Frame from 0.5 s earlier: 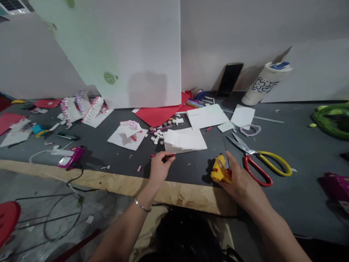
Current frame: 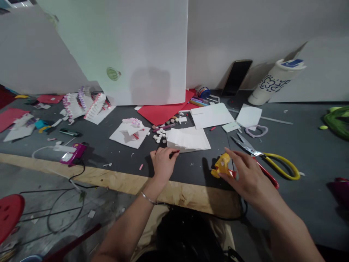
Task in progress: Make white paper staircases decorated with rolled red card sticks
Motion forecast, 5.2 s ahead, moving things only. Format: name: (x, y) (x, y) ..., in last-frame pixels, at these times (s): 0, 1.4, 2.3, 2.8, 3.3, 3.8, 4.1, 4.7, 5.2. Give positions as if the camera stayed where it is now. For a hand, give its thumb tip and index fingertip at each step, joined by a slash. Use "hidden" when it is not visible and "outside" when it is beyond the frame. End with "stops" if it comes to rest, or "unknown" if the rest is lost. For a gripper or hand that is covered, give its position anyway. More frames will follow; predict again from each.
right hand: (222, 171)/(226, 149) (188, 147)/(187, 145) (188, 147)/(187, 146) (189, 146)/(188, 146) (189, 147)/(187, 147) (192, 148)/(189, 145) (190, 170)/(187, 167) (186, 177)/(182, 175) (186, 177)/(182, 175)

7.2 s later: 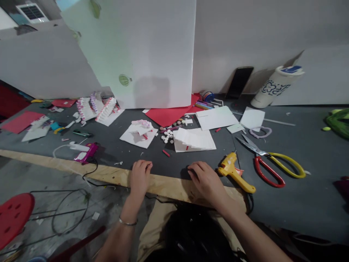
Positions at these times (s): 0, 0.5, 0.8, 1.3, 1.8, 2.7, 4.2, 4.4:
rolled red card stick: (166, 153) (166, 155) (175, 165) (185, 163) (193, 163) (192, 168) (234, 140) (234, 140)
short red card roll: (218, 130) (218, 130) (218, 130) (218, 130) (218, 130) (218, 130) (199, 160) (198, 160)
small pink paper roll: hidden hidden hidden (172, 166) (169, 162) (165, 152) stops
left hand: (150, 165)/(152, 165) (151, 165)/(153, 164) (153, 164)/(155, 165) (173, 164)/(171, 166) (171, 161)/(171, 160) (193, 169)/(191, 169) (199, 162)/(200, 161) (197, 160)/(199, 158)
right hand: (190, 171)/(187, 171) (170, 158)/(171, 158) (179, 167)/(178, 171) (190, 166)/(190, 168) (196, 166)/(195, 170) (193, 172)/(192, 173) (202, 161)/(199, 163) (206, 162)/(199, 161)

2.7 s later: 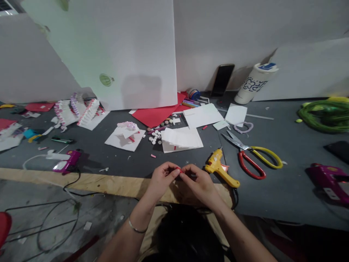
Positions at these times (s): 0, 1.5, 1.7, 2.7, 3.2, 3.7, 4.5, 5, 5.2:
rolled red card stick: (180, 170) (219, 138) stops
short red card roll: (205, 127) (188, 160) (187, 159) (177, 154) (186, 164) (186, 167) (189, 176) stops
red and yellow handled scissors: (250, 151) (250, 151) (250, 151) (250, 151) (251, 153) (270, 179) (213, 202) stops
left hand: (181, 171)/(179, 171) (187, 162)/(188, 162) (185, 161)/(187, 159) (182, 155)/(181, 155) (190, 166)/(190, 166) (191, 169)/(187, 169) (193, 179)/(189, 180) stops
right hand: (181, 174)/(180, 175) (190, 162)/(188, 163) (193, 162)/(187, 162) (225, 150)/(222, 151) (252, 164)/(257, 162) (247, 179)/(249, 165) (202, 214)/(208, 192) (200, 213)/(206, 197) (200, 216)/(208, 196)

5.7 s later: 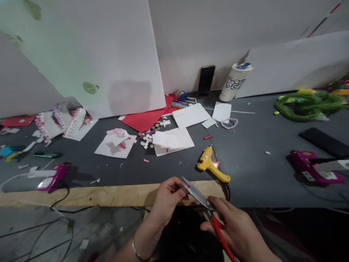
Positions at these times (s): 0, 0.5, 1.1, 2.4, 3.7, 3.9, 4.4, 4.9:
short red card roll: (185, 186) (192, 182) (182, 176) (166, 155) stops
red and yellow handled scissors: (212, 212) (251, 176) (244, 156) stops
left hand: (190, 187)/(185, 190) (195, 184)/(195, 183) (184, 177)/(182, 179) (168, 157)/(168, 156) stops
right hand: (202, 225)/(205, 202) (239, 178)/(244, 172) (241, 158)/(244, 152) (185, 151)/(179, 137) (182, 152)/(182, 144) (182, 152)/(182, 143) (177, 153)/(176, 141) (176, 151)/(175, 140)

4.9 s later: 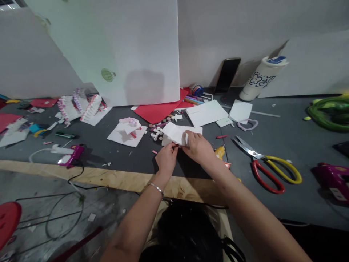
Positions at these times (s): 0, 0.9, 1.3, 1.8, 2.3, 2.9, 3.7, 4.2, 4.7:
plain white paper staircase: (182, 135) (181, 134) (181, 134) (180, 135) (180, 135) (180, 135) (179, 132) (183, 136) (189, 156)
left hand: (175, 148)/(175, 148) (177, 147)/(177, 147) (176, 148)/(177, 147) (177, 147)/(177, 148) (177, 148)/(177, 147) (174, 151)/(176, 150) (176, 151)/(169, 142) (171, 153)/(170, 144) (134, 156)/(136, 153)
right hand: (185, 145)/(185, 135) (184, 144)/(186, 132) (187, 146)/(186, 136) (188, 146)/(186, 137) (187, 146)/(186, 137) (192, 150)/(189, 134) (178, 158)/(181, 140) (191, 155)/(191, 150) (201, 172)/(201, 165)

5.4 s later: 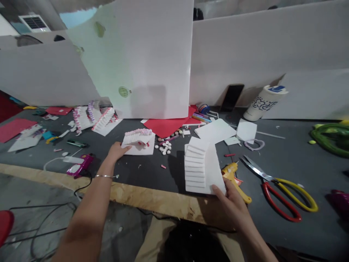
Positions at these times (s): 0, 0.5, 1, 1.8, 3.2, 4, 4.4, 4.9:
yellow hot glue gun: (233, 178) (233, 178) (233, 178) (231, 179) (218, 159) (221, 162) stops
plain white paper staircase: (202, 167) (198, 164) (198, 164) (194, 165) (185, 157) stops
paper staircase with pink rolls: (139, 142) (128, 144) (137, 141) stops
left hand: (130, 146)/(124, 145) (128, 157)/(128, 150) (162, 175)/(162, 172) (184, 178)/(179, 170) (169, 171)/(169, 163) unknown
right hand: (213, 185)/(213, 179) (208, 180)/(210, 175) (207, 180)/(209, 175) (235, 196)/(239, 182) (218, 176)/(216, 167) (200, 175)/(197, 170) (194, 174)/(200, 163) (196, 172)/(200, 173)

